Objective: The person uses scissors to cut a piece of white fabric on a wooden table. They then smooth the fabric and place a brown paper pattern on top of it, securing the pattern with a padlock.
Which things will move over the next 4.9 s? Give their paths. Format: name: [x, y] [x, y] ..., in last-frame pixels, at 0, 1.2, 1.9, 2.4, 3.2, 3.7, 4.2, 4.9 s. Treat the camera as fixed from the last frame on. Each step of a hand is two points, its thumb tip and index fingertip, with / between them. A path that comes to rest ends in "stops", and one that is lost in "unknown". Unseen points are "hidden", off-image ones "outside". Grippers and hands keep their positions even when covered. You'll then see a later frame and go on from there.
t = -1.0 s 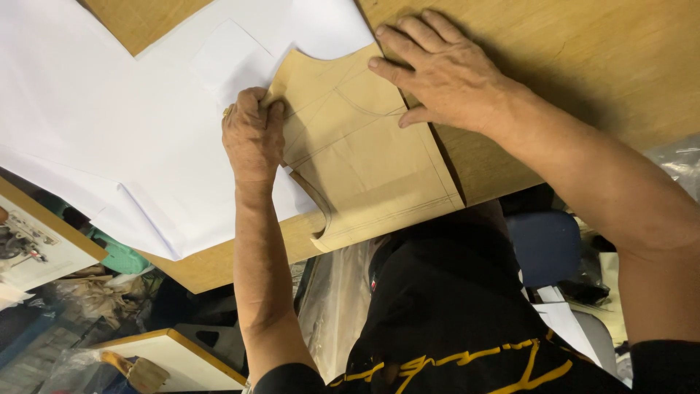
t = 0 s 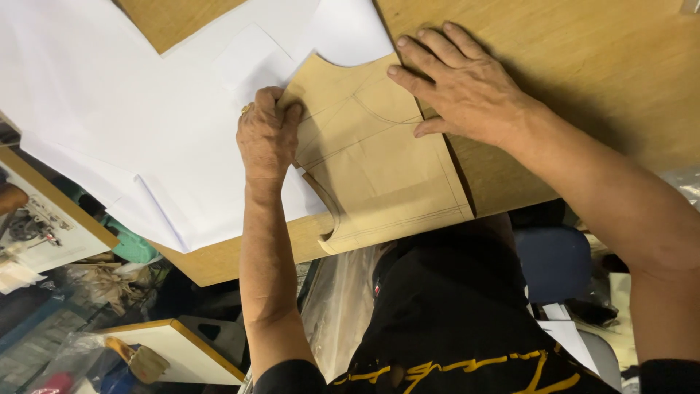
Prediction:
metal padlock: hidden hidden hidden hidden outside outside [631, 45] [362, 115]
left hand: [294, 109]/[281, 100] [293, 109]/[282, 102] [295, 110]/[283, 103] [386, 127]/[366, 99] [346, 134]/[321, 99] [342, 132]/[317, 96] [346, 133]/[319, 95] [349, 133]/[322, 98]
right hand: [419, 137]/[391, 66] [418, 138]/[392, 60] [418, 140]/[392, 54] [423, 146]/[401, 55] [418, 141]/[399, 53] outside [610, 71]/[676, 12] [381, 122]/[361, 92]

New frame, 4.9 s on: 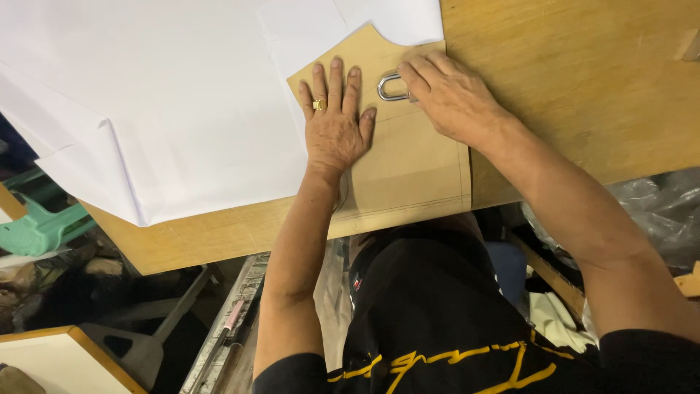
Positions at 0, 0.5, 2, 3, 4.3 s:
metal padlock: [691, 45] [691, 45] [555, 106] [341, 96] hidden
left hand: [373, 108]/[355, 68] [376, 108]/[354, 66] [349, 122]/[337, 86] [327, 127]/[314, 77] [333, 194]/[338, 175]
right hand: [413, 99]/[403, 66] [509, 65]/[525, 27] [546, 130]/[559, 83] [342, 118]/[332, 77] [333, 127]/[306, 75]

